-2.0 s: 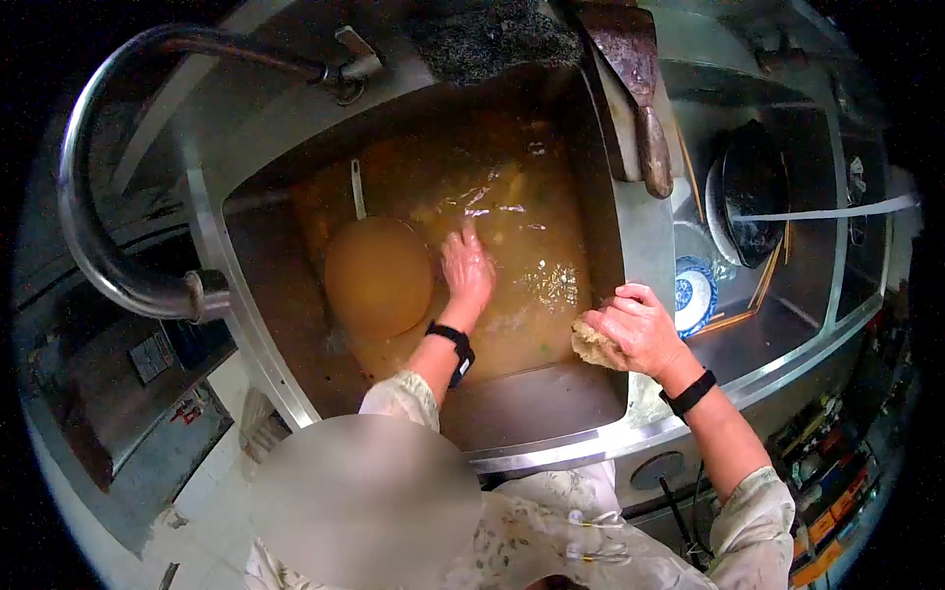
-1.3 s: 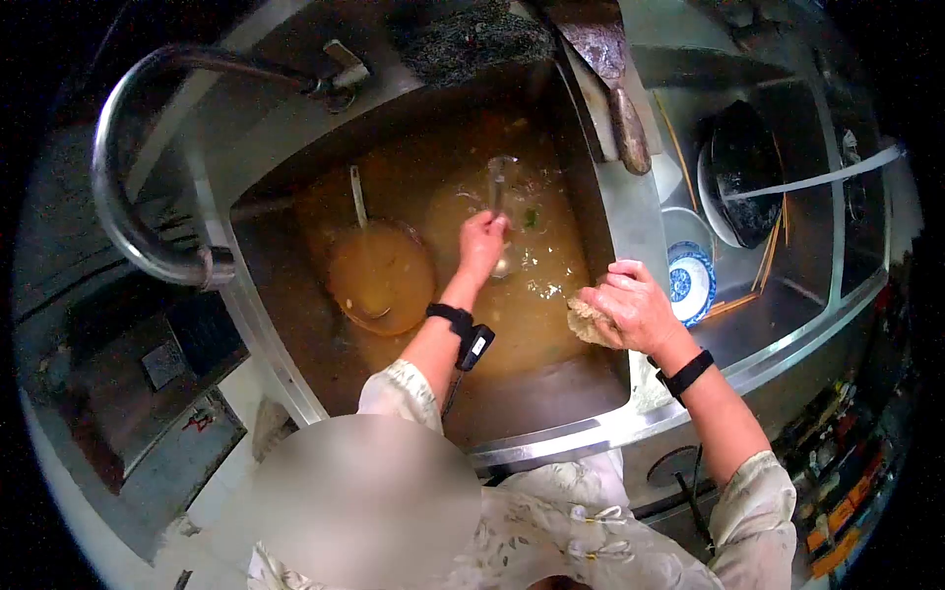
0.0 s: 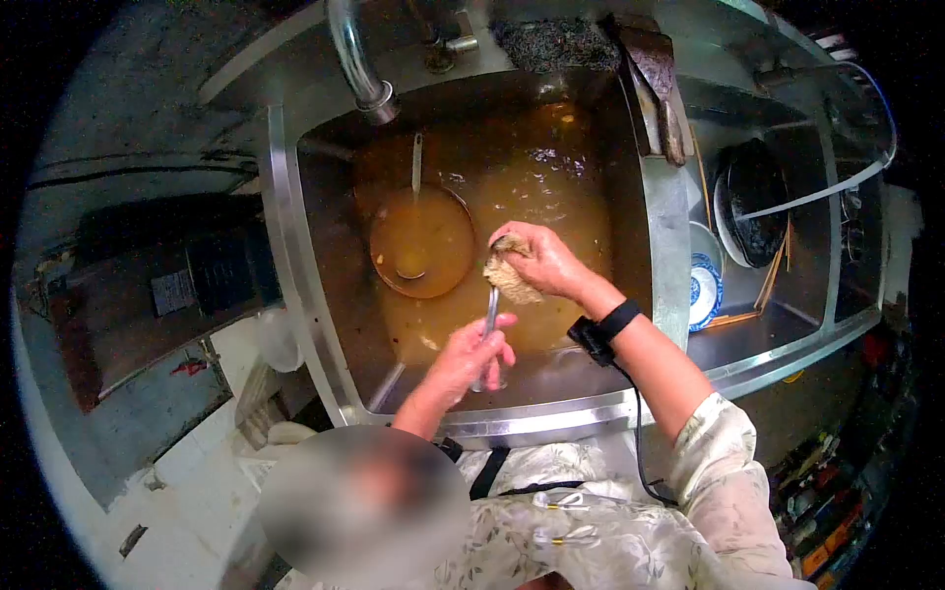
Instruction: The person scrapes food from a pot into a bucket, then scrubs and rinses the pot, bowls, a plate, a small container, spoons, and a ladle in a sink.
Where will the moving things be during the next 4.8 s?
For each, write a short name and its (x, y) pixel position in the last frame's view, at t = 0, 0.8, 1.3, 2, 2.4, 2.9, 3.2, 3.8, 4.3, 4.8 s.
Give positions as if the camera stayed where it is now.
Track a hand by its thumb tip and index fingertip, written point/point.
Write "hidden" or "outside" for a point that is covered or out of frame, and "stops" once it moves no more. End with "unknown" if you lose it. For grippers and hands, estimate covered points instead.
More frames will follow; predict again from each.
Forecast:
beige loofah scrubber: (509, 276) (582, 261) (481, 263) (527, 270) (488, 260) (537, 265) (574, 269) (628, 275) (608, 267) (605, 261)
pair of metal spoons: (492, 307) (444, 292) (480, 307) (432, 291) (483, 320) (699, 207) (697, 189) hidden hidden hidden
left hand: (491, 319)/(510, 316) (451, 307)/(464, 315) (488, 322)/(492, 333) (430, 308)/(429, 318) (476, 338)/(471, 349) (709, 235)/(697, 211) (706, 188)/(701, 176) (613, 187)/(616, 180) (493, 234)/(494, 236) (508, 225)/(504, 226)
right hand: (506, 251)/(496, 241) (564, 242)/(567, 235) (491, 255)/(486, 240) (532, 247)/(523, 249) (489, 245)/(494, 234) (560, 301)/(551, 296) (605, 280)/(603, 280) (630, 274)/(618, 256) (619, 266)/(606, 249) (616, 257)/(606, 242)

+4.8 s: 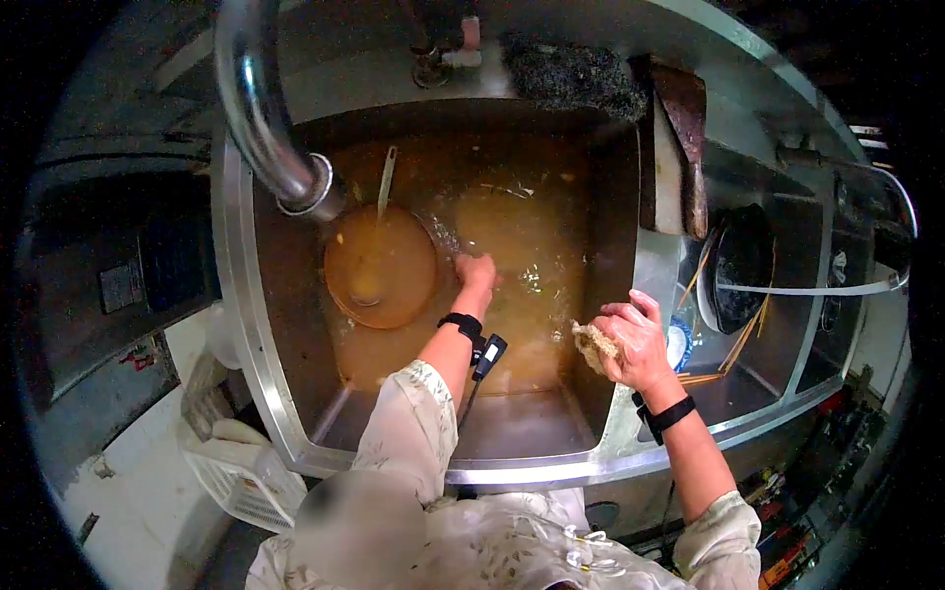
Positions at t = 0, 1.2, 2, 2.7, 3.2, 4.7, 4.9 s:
beige loofah scrubber: (592, 344) (545, 269) (507, 273) (463, 279) (478, 243) hidden hidden
blue floral plate: hidden (507, 276) (483, 297) (412, 317) (439, 312) (460, 306) (585, 257)
left hand: (486, 255)/(481, 254) (490, 286)/(492, 274) (456, 309)/(451, 281) (413, 332)/(401, 314) (443, 333)/(434, 320) (470, 355)/(455, 313) (670, 370)/(647, 307)
right hand: (605, 341)/(598, 323) (533, 266)/(532, 251) (546, 257)/(516, 264) (467, 285)/(466, 267) (473, 250)/(466, 249) (535, 309)/(533, 297) (571, 342)/(574, 331)

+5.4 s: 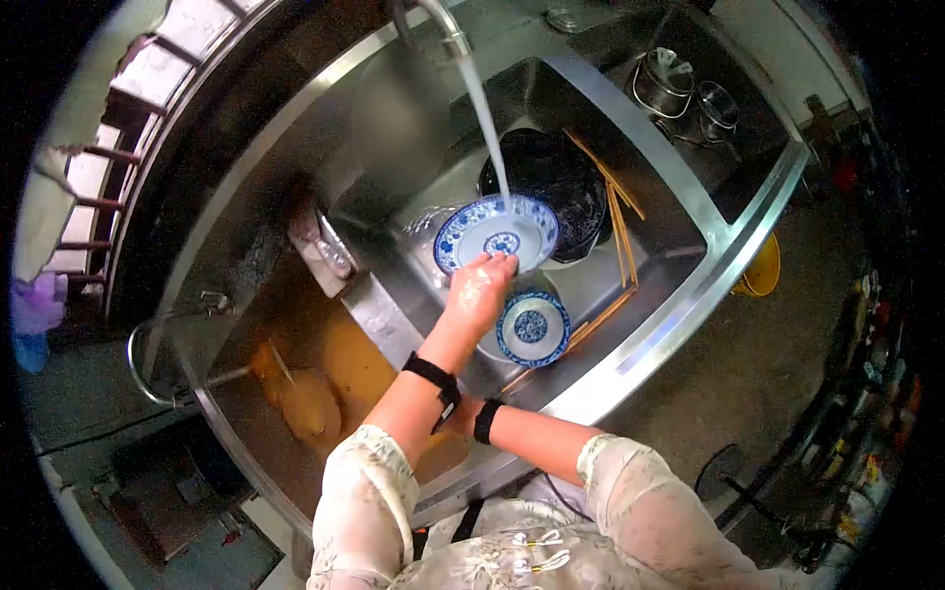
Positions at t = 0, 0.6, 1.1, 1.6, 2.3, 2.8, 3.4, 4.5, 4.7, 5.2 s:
beige loofah scrubber: hidden hidden (389, 430) (384, 426) (352, 383) (385, 380) (400, 369) (407, 377) (391, 384) (385, 370)
blue floral plate: (498, 239) (550, 214) (541, 193) stops
white plate: hidden hidden (343, 364) (382, 345) (362, 369) (369, 390) (373, 390) (372, 396) (363, 412) (341, 437)
left hand: (497, 276)/(512, 256) (533, 262)/(536, 259) (342, 377)/(343, 374) (378, 379)/(378, 380) (353, 393)/(352, 387) (347, 399)/(353, 396) (346, 397)/(358, 395) (370, 421)/(343, 407) (377, 440)/(358, 413) (347, 453)/(344, 443)
right hand: (423, 416)/(410, 399) (395, 429)/(387, 426) (402, 430)/(379, 423) (397, 425)/(370, 418) (351, 388)/(346, 371) (377, 377)/(372, 364) (393, 377)/(398, 359) (395, 376)/(405, 372) (383, 386)/(395, 385) (377, 373)/(380, 355)

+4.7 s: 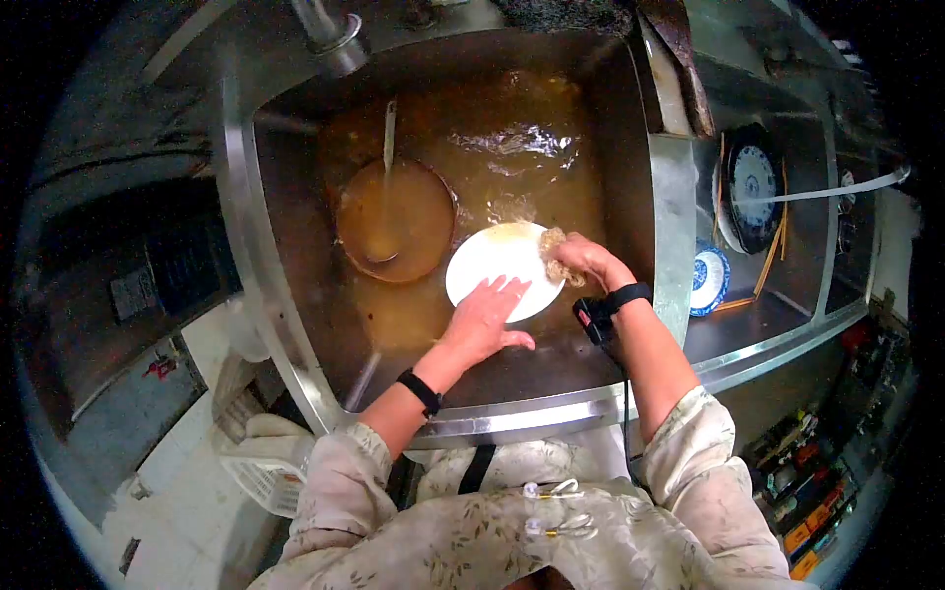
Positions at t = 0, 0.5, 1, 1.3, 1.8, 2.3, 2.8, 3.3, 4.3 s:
beige loofah scrubber: (557, 255) (540, 231) (434, 281) (462, 228) (526, 239) (530, 339) hidden hidden (587, 353)
white plate: (505, 271) (461, 295) (432, 297) (456, 311) (484, 314) (498, 328) (569, 310) (571, 305) (776, 236)
left hand: (525, 321)/(519, 273) (462, 322)/(455, 305) (436, 307)/(422, 287) (455, 325)/(441, 303) (457, 335)/(456, 307) (526, 383)/(488, 336) (574, 398)/(540, 325) (606, 397)/(567, 352) (589, 374)/(566, 340)
right hand: (550, 252)/(553, 257) (531, 229)/(541, 210) (432, 285)/(423, 266) (458, 240)/(451, 223) (515, 255)/(503, 231) (528, 355)/(516, 301) (647, 298)/(600, 288) (738, 282)/(674, 256) (781, 247)/(774, 229)

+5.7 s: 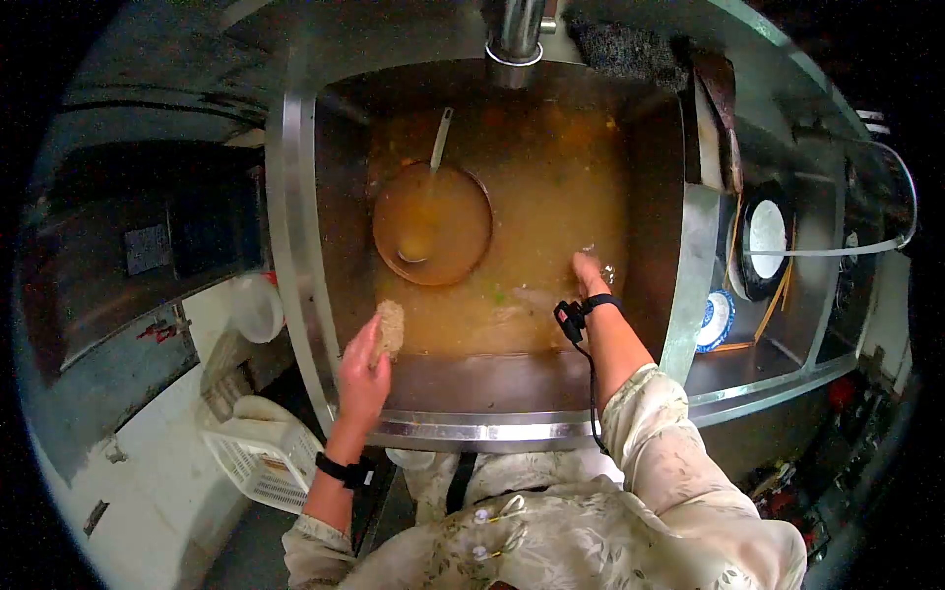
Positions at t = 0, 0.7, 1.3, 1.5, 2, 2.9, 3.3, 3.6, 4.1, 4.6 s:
beige loofah scrubber: (388, 329) (469, 324) (482, 295) (577, 309) (608, 352) (588, 242) (560, 281) hidden hidden hidden
blue floral plate: hidden (608, 247) (567, 291) (564, 293) (569, 305) (516, 310) (474, 306) (506, 310) (488, 278) (532, 338)
left hand: (383, 350)/(376, 313) (459, 340)/(462, 298) (486, 312)/(458, 264) (560, 336)/(575, 296) (591, 405)/(605, 323) (505, 352)/(502, 332) (476, 325)/(463, 306) (506, 322)/(493, 298) (488, 286)/(474, 270) (520, 345)/(508, 318)
right hand: (571, 249)/(571, 252) (654, 281)/(665, 233) (643, 297)/(618, 291) (641, 295)/(615, 288) (639, 297)/(610, 296) (598, 225)/(587, 230) (570, 256)/(554, 257) (488, 296)/(485, 271) (510, 305)/(509, 277) (557, 268)/(557, 232)

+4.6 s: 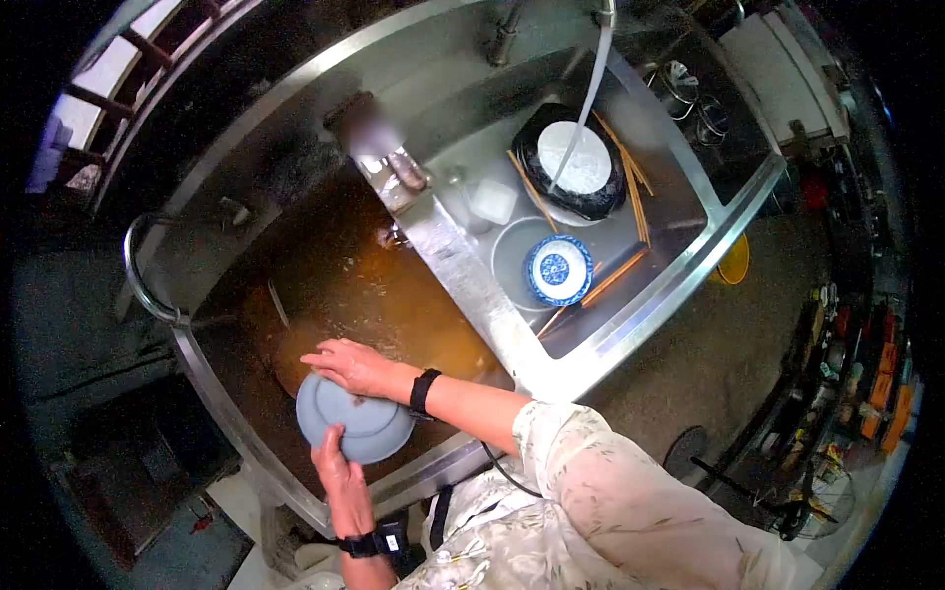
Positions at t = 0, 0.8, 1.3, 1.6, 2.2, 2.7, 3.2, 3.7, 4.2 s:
beige loofah scrubber: hidden (584, 349) (603, 221) (598, 219) (291, 415) (238, 416) stops
blue floral plate: (356, 413) (516, 297) (591, 187) (590, 157) stops
single metal spoon: hidden hidden hidden hidden hidden hidden hidden (407, 385) (362, 330)
left hand: (339, 425)/(333, 411) (535, 363)/(561, 338) (500, 368)/(502, 343) (448, 377)/(438, 351) (305, 420)/(266, 407) (247, 418)/(221, 402) (248, 422)/(219, 409) stops
right hand: (327, 368)/(311, 350) (571, 314)/(549, 315) (609, 197)/(596, 200) (597, 198)/(581, 199) (376, 337)/(395, 293) (386, 307)/(404, 296) (409, 384)/(412, 372) (414, 383)/(416, 377) (370, 341)/(373, 338)

